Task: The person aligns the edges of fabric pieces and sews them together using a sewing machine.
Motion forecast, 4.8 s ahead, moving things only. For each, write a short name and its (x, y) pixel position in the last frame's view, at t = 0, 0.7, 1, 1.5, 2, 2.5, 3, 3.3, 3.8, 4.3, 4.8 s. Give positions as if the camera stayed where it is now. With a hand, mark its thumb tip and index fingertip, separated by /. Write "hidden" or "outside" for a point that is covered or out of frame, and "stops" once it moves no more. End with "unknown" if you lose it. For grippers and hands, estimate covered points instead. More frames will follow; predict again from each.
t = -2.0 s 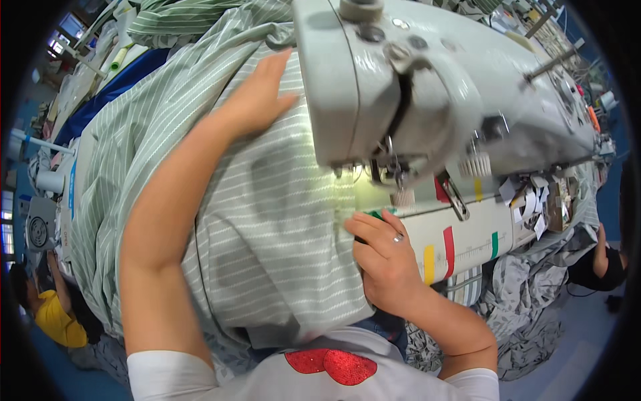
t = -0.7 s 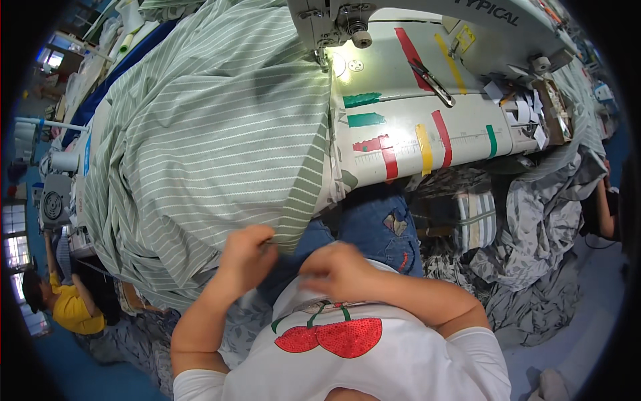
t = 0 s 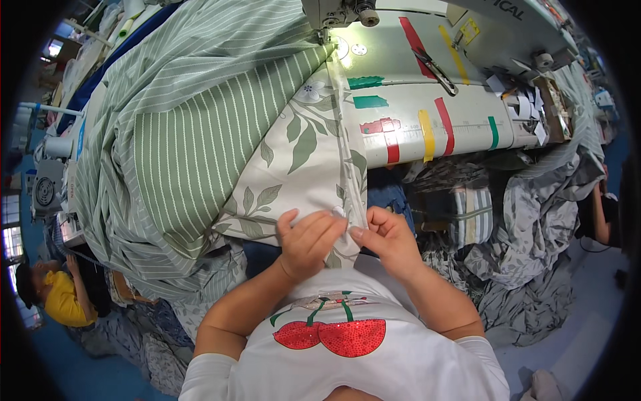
green striped fabric: (190, 135) (190, 135) (190, 135) (190, 135) (190, 135) (207, 152) (195, 134) (215, 161) (199, 156) (228, 153) (176, 135)
cream floral fabric: (295, 170) (296, 184) (301, 187) (301, 186) (302, 187) (295, 185) (302, 182) hidden hidden hidden hidden
narrow fabric trim strip: (351, 180) (361, 208) (358, 214) (358, 215) (353, 195) (354, 182) (355, 177) hidden hidden hidden hidden
left hand: (331, 238)/(340, 224) (350, 267)/(360, 255) (348, 278)/(355, 268) (352, 279)/(357, 275) (351, 279)/(355, 278) (210, 105)/(203, 77) (153, 145)/(134, 136) (346, 301)/(343, 301) (277, 175)/(252, 131) (212, 142)/(194, 117) (308, 36)/(309, 20)
right hand: (354, 233)/(351, 230) (378, 284)/(377, 278) (375, 288)/(368, 280) (377, 295)/(375, 287) (364, 248)/(362, 240) (365, 251)/(355, 244) (366, 251)/(360, 244) (369, 264)/(366, 257) (375, 268)/(373, 263) (376, 260)/(367, 258) (376, 259)/(370, 254)

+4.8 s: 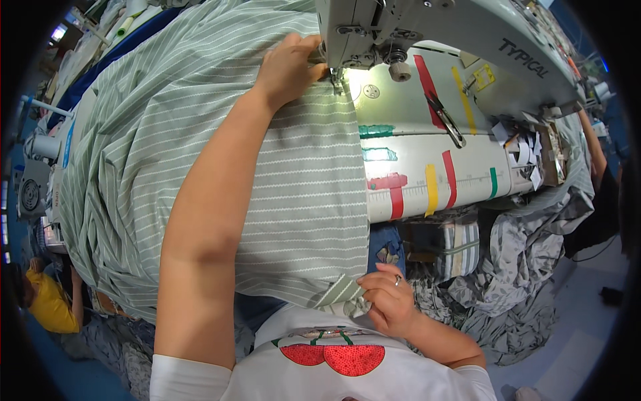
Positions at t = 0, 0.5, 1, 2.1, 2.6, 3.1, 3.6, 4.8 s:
green striped fabric: (170, 165) (168, 142) (249, 135) (191, 142) (212, 123) (187, 145) stops
cream floral fabric: hidden hidden hidden hidden (298, 186) (301, 170) (303, 169) (274, 188)
narrow fabric trim strip: hidden hidden hidden (327, 221) (339, 229) (391, 219) (385, 217) (367, 268)
left hand: (319, 65)/(321, 46) (324, 43)/(324, 37) (314, 13)/(313, 7) (306, 224)/(324, 194) (234, 156)/(234, 135) (331, 219)/(347, 189) (344, 211)/(350, 198) (348, 201)/(351, 199)
right hand: (371, 303)/(366, 299) (375, 289)/(372, 282) (364, 226)/(361, 220) (342, 231)/(340, 221) (324, 266)/(322, 251) (397, 268)/(392, 258) (405, 290)/(406, 278) (363, 355)/(353, 349)

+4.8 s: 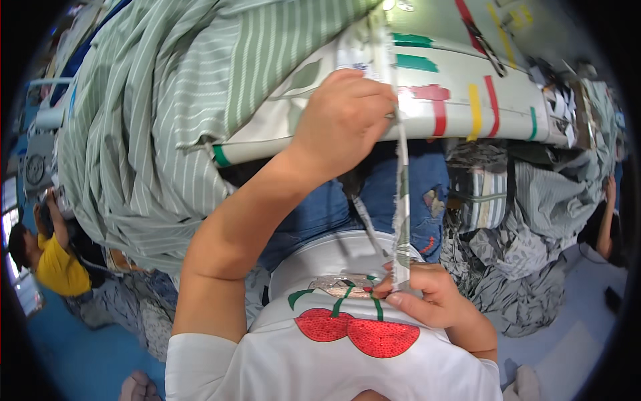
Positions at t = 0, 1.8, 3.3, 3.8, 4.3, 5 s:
green striped fabric: (175, 100) (175, 100) (175, 100) (175, 100) (175, 100) (216, 27)
cream floral fabric: (295, 100) (299, 93) (321, 84) (323, 83) (334, 78) (365, 118)
narrow fabric trim strip: (402, 195) (393, 206) (391, 161) (395, 139) (394, 152) (405, 180)
left hand: (383, 113)/(386, 111) (373, 118)/(380, 112) (374, 130)/(380, 126) (374, 133)/(382, 127) (360, 127)/(365, 114) (354, 96)/(368, 68)
right hand: (393, 301)/(382, 293) (495, 288)/(487, 283) (382, 201)/(379, 203) (404, 123)/(384, 94) (397, 131)/(383, 108) (406, 135)/(397, 117)

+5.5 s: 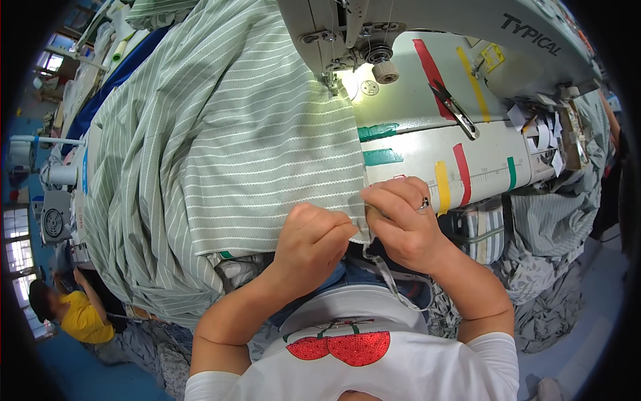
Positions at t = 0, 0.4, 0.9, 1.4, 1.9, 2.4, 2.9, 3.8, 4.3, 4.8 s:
green striped fabric: (215, 160) (201, 154) (272, 169) (268, 163) (157, 119) (188, 119) (203, 131) (199, 133) (205, 125) (200, 121)
narrow fabric trim strip: (381, 268) (379, 263) (375, 253) (377, 235) (358, 168) (358, 150) (344, 159) (349, 157) (346, 155) (347, 147)
left hand: (339, 238)/(354, 228) (285, 125)/(290, 110) (321, 69)/(327, 53) (318, 51)/(326, 40) (315, 42)/(321, 32) (316, 108)/(321, 90) (329, 166)/(339, 127) (329, 152)/(340, 133) (331, 156)/(342, 132) (329, 134)/(337, 115)
right hand: (379, 225)/(372, 214) (384, 228)/(376, 219) (383, 237)/(378, 227) (379, 216)/(371, 205) (363, 150)/(361, 140) (361, 135)/(350, 120) (353, 183)/(361, 157) (367, 208)/(355, 176) (364, 207)/(351, 174) (360, 202)/(353, 169)

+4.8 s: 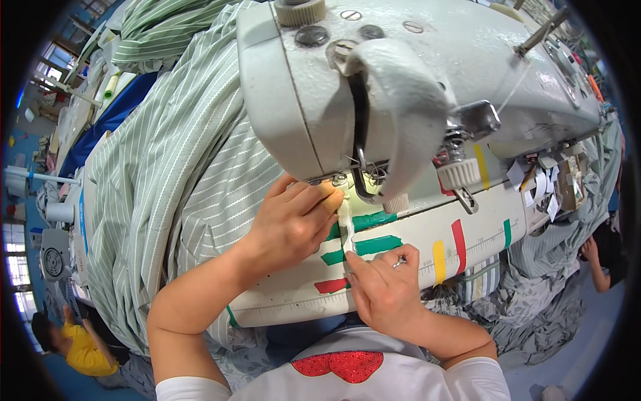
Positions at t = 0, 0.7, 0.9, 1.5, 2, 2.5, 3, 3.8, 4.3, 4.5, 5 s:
green striped fabric: (195, 180) (180, 201) (187, 201) (183, 209) (179, 206) (174, 221) (173, 243) (153, 270) (177, 205) (176, 207) (180, 216)
narrow fabric trim strip: (349, 241) (383, 271) stops
metal thread snips: (465, 198) (423, 172) hidden hidden hidden hidden hidden hidden hidden hidden hidden
left hand: (329, 214)/(337, 197) (322, 199)/(323, 193) (320, 199)/(317, 195) (315, 199)/(327, 185) (315, 199)/(319, 198) (313, 197)/(324, 178) (313, 194)/(320, 189) (312, 200)/(315, 187) stops
right hand: (360, 279)/(353, 254) (429, 183)/(427, 175) (387, 175)/(391, 170) (368, 169)/(378, 166) (369, 169)/(370, 168) (358, 178)/(370, 163) (359, 177)/(379, 164) (357, 179)/(358, 155) (351, 173)/(367, 167) stops

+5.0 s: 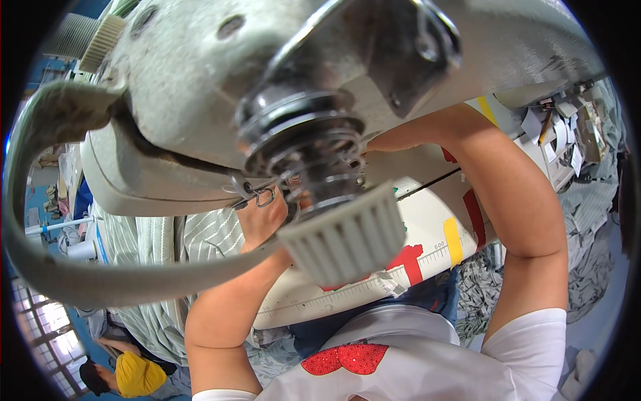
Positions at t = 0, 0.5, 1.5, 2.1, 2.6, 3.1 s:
green striped fabric: (170, 241) (169, 242) (224, 231) (248, 290) (268, 271) (271, 289)
left hand: (302, 197)/(306, 179) (303, 198)/(306, 178) (191, 249)/(185, 241) (186, 236)/(163, 216) (210, 244)/(196, 219) (254, 242)/(241, 214)
right hand: (337, 160)/(357, 146) (326, 146)/(343, 130) (347, 353)/(335, 333) (380, 377)/(358, 351) (398, 319)/(391, 306) (397, 323)/(388, 305)

